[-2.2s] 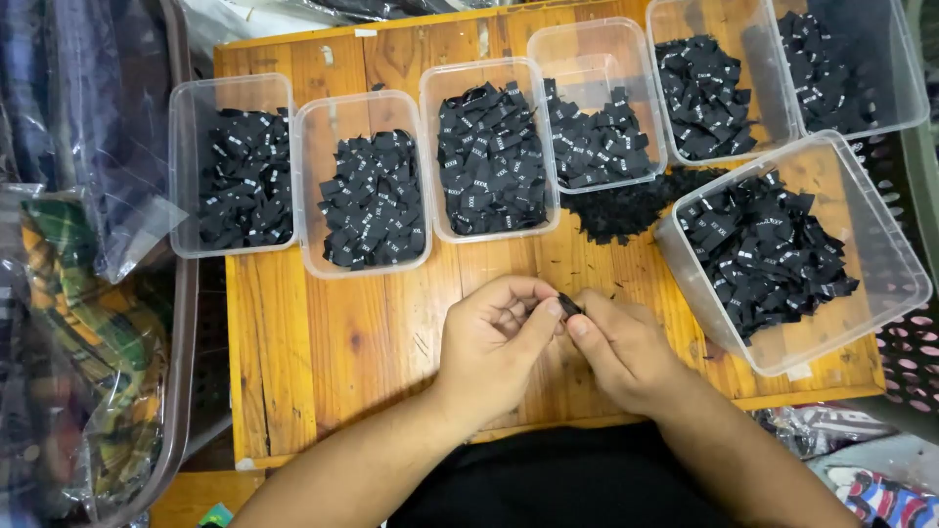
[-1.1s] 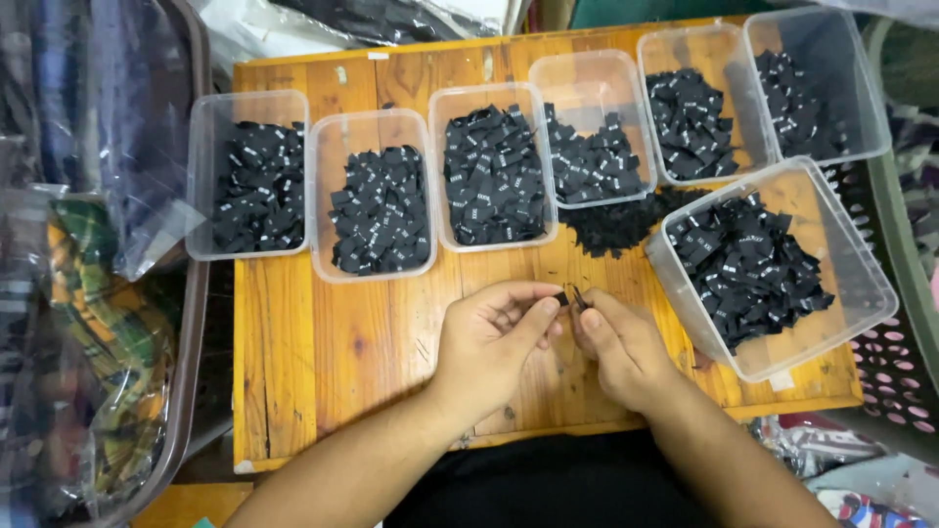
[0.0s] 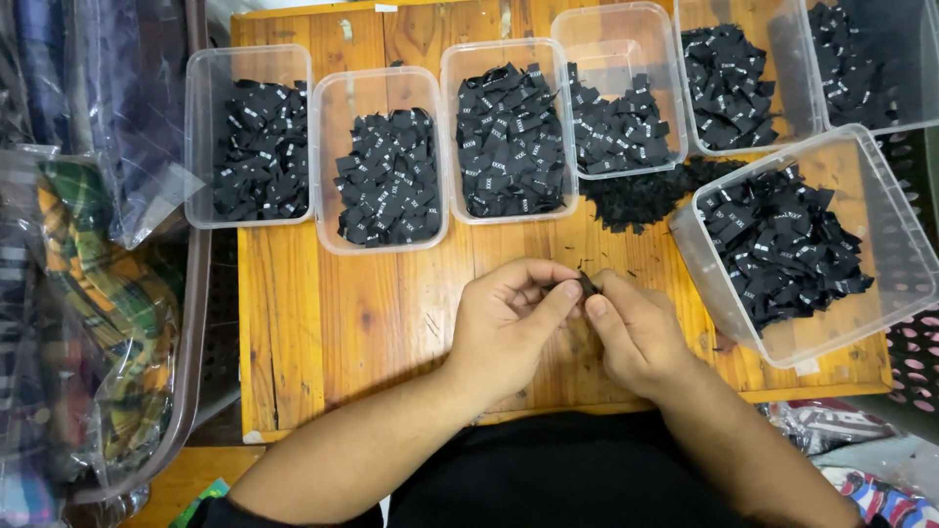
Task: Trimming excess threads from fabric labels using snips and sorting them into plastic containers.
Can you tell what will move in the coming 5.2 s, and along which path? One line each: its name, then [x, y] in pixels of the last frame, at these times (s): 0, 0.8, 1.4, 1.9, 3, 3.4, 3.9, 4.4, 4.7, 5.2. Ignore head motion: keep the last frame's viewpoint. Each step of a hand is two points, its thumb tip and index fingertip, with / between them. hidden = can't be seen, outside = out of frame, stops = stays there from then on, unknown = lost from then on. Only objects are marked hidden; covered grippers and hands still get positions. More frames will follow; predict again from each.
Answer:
black thread snips: [590, 289] [589, 290] [697, 300] hidden [839, 199] [835, 201] [895, 295] [660, 301] [642, 308] [636, 280]
small black fabric label: hidden hidden hidden hidden hidden hidden hidden [601, 298] [586, 293] [583, 289]
left hand: [574, 287]/[577, 275] [575, 289]/[576, 277] [569, 281]/[577, 260] [391, 170]/[397, 167] [446, 195]/[418, 145] [468, 203]/[450, 156] [591, 299]/[592, 277] [602, 319]/[601, 299] [578, 290]/[584, 292] [574, 289]/[580, 283]
right hand: [602, 286]/[584, 320] [593, 289]/[580, 319] [628, 344]/[672, 326] outside [798, 223]/[808, 188] [801, 214]/[813, 181] [770, 278]/[804, 288] [587, 307]/[603, 310] [572, 305]/[587, 307] [600, 292]/[596, 281]

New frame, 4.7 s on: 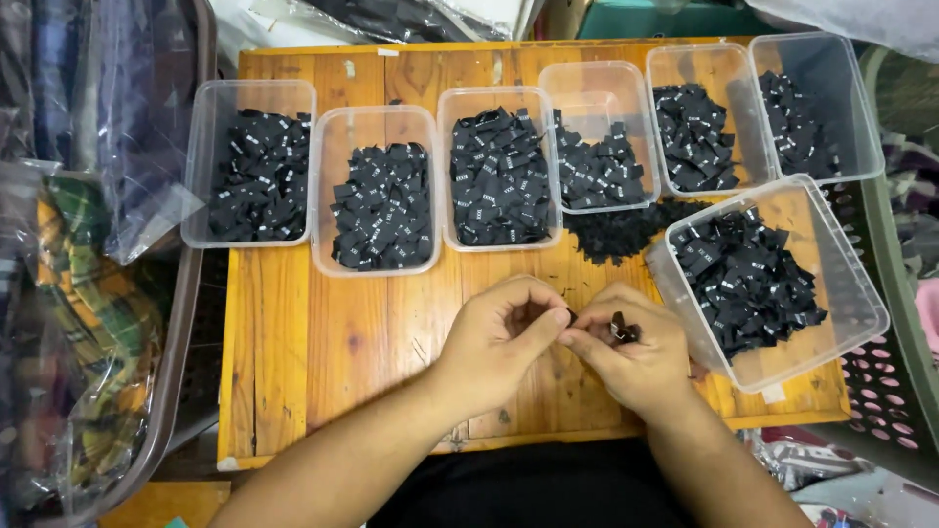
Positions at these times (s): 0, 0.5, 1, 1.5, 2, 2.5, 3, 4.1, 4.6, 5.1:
black thread snips: [622, 330] [617, 305] [619, 308] [616, 297] [582, 319] [574, 329] [577, 332] [579, 322] [573, 319] [572, 319]
small black fabric label: [571, 315] [568, 310] [571, 313] [570, 311] [551, 300] [552, 309] [556, 314] stops
left hand: [564, 311]/[569, 314] [560, 309]/[566, 304] [568, 319]/[576, 309] [561, 318]/[567, 314] [547, 301]/[548, 289] [548, 311]/[551, 303] [550, 317]/[554, 312] [549, 313]/[552, 303] [555, 316]/[557, 304] [557, 317]/[559, 302]
right hand: [558, 327]/[571, 329] [584, 315]/[580, 305] [580, 316]/[581, 318] [586, 302]/[576, 309] [586, 321]/[563, 333] [572, 330]/[560, 336] [573, 332]/[560, 334] [585, 318]/[567, 334] [578, 314]/[561, 334] [577, 314]/[562, 336]

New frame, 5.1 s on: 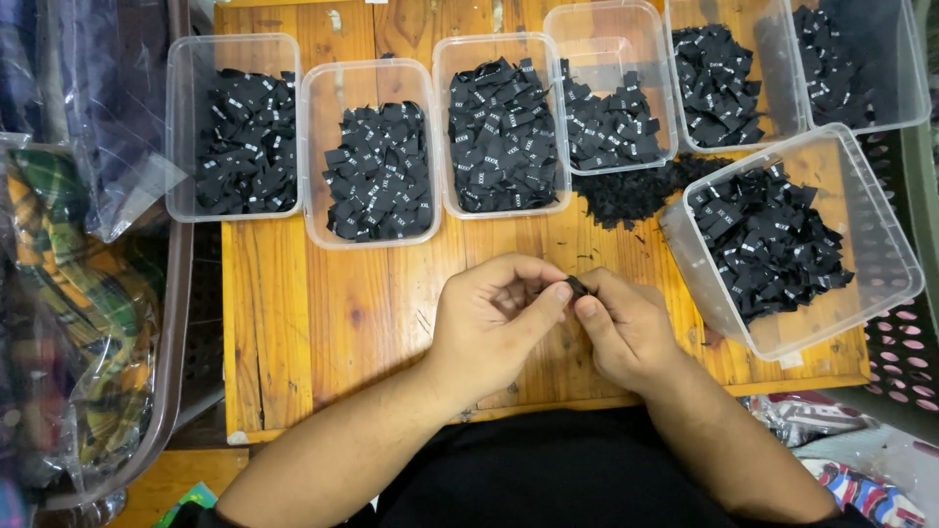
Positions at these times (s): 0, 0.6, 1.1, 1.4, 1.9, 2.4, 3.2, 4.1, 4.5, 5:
black thread snips: [581, 289] [582, 291] [584, 290] [590, 285] [582, 290] [590, 284] [641, 295] [637, 292] [630, 281] [641, 269]
left hand: [565, 288]/[566, 272] [566, 289]/[568, 280] [570, 291]/[573, 283] [561, 286]/[568, 275] [567, 288]/[570, 283] [571, 286]/[572, 274] [569, 290]/[562, 273] [582, 297]/[573, 279] [570, 296]/[578, 278] [544, 280]/[567, 259]
right hand: [586, 284]/[570, 307] [581, 285]/[569, 311] [587, 285]/[572, 313] [597, 283]/[573, 311] [588, 286]/[575, 314] [600, 283]/[580, 308] [583, 297]/[579, 280] [580, 293]/[585, 282] [587, 286]/[584, 280] [597, 274]/[593, 280]

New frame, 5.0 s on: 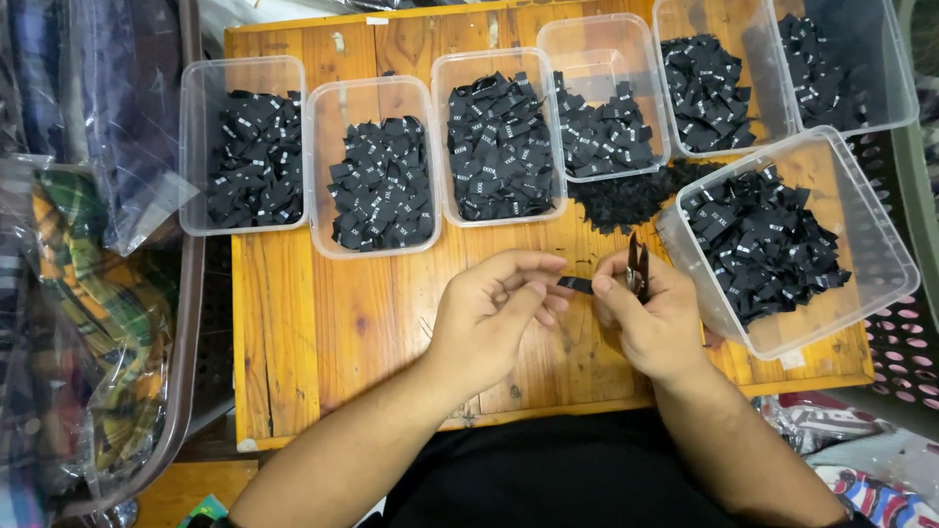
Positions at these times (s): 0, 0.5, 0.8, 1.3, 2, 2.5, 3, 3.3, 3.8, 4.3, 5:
black thread snips: [637, 271] [631, 273] [621, 293] [825, 212] [812, 212] [626, 294] [593, 288] [581, 282] [571, 285] stops
small black fabric label: [577, 285] [556, 268] hidden hidden hidden hidden hidden hidden hidden hidden hidden
small black fabric label: hidden hidden hidden hidden hidden [565, 292] [548, 270] [543, 269] [559, 274] stops
left hand: [540, 284]/[562, 263] [557, 266]/[556, 248] [505, 207]/[512, 192] [546, 252]/[548, 223] [542, 261]/[547, 241] [575, 313]/[573, 275] [541, 276]/[545, 261] [541, 274]/[544, 254] [550, 282]/[554, 269] stops
right hand: [593, 277]/[590, 284] [594, 279]/[588, 267] [588, 289]/[583, 272] [793, 217]/[790, 200] [757, 214]/[766, 227] [575, 288]/[576, 284] [606, 290]/[562, 297] [582, 289]/[561, 312] [576, 288]/[558, 312] stops

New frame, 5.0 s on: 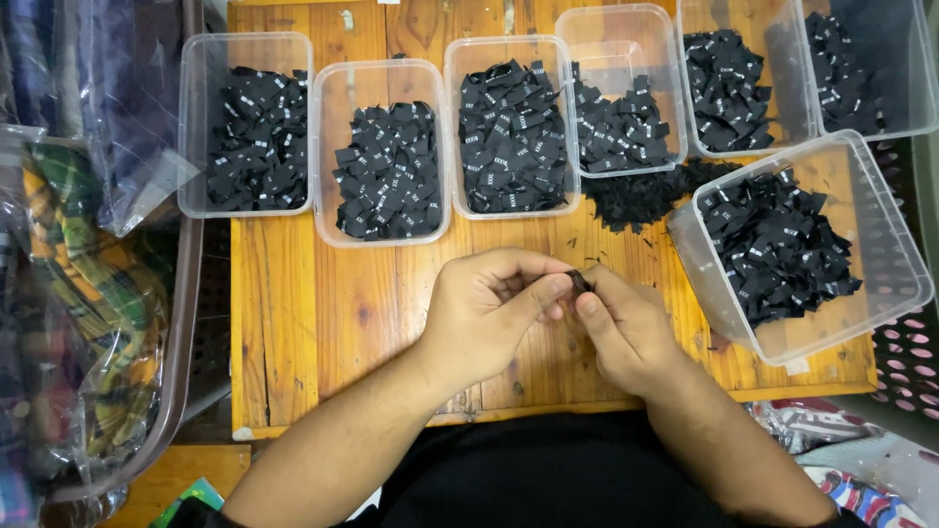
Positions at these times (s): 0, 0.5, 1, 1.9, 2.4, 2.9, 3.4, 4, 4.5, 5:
black thread snips: [581, 283] [582, 283] [583, 284] [583, 285] [586, 284] [584, 285] [598, 275] [634, 283] [623, 279] [625, 283]
small black fabric label: [572, 274] [572, 274] [572, 275] [574, 278] [576, 279] [575, 279] [571, 271] [575, 300] [572, 295] [564, 285]
left hand: [562, 278]/[569, 268] [560, 277]/[566, 266] [562, 279]/[568, 266] [568, 283]/[571, 275] [569, 286]/[575, 277] [568, 287]/[574, 276] [561, 281]/[570, 262] [557, 275]/[573, 247] [564, 298]/[569, 264] [558, 287]/[562, 256]
right hand: [589, 283]/[567, 311] [588, 288]/[566, 311] [591, 286]/[567, 311] [590, 286]/[573, 316] [596, 281]/[578, 315] [591, 282]/[572, 312] [604, 280]/[578, 310] [592, 285]/[590, 287] [582, 289]/[582, 285] [584, 298]/[582, 285]

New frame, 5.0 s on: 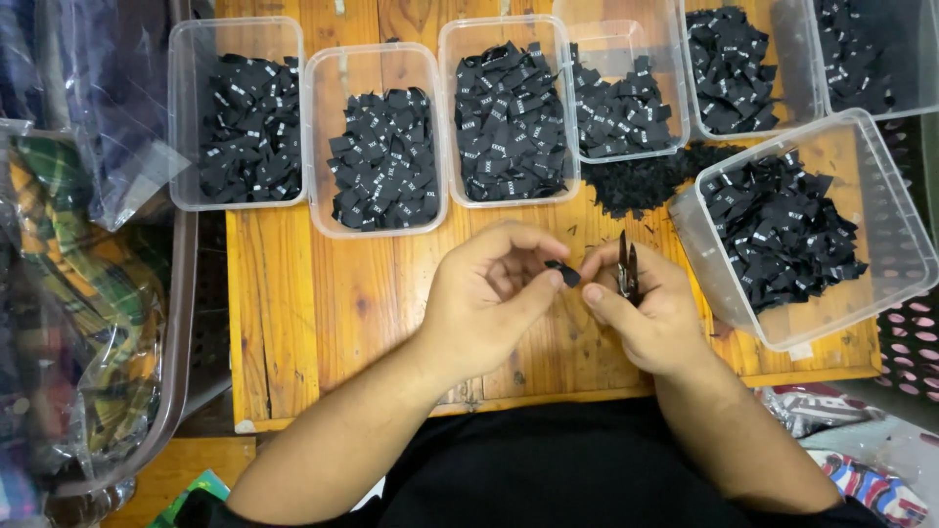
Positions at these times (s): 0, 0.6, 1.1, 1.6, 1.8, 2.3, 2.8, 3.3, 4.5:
black thread snips: [627, 270] [612, 282] [625, 265] [619, 274] [617, 276] [620, 275] [628, 271] [591, 281] [600, 304]
small black fabric label: [565, 273] [572, 292] [567, 284] [573, 286] [574, 290] [574, 294] [585, 286] [575, 271] [564, 297]
left hand: [558, 275]/[563, 243] [567, 292]/[581, 286] [568, 289]/[568, 271] [572, 294]/[568, 271] [574, 293]/[578, 269] [578, 299]/[579, 267] [585, 292]/[589, 278] [563, 268]/[567, 257] [563, 284]/[565, 284]
right hand: [586, 286]/[583, 272] [574, 292]/[575, 286] [597, 281]/[585, 279] [579, 290]/[580, 283] [580, 292]/[580, 290] [584, 294]/[582, 296] [590, 288]/[588, 285] [603, 289]/[581, 280] [557, 323]/[565, 293]

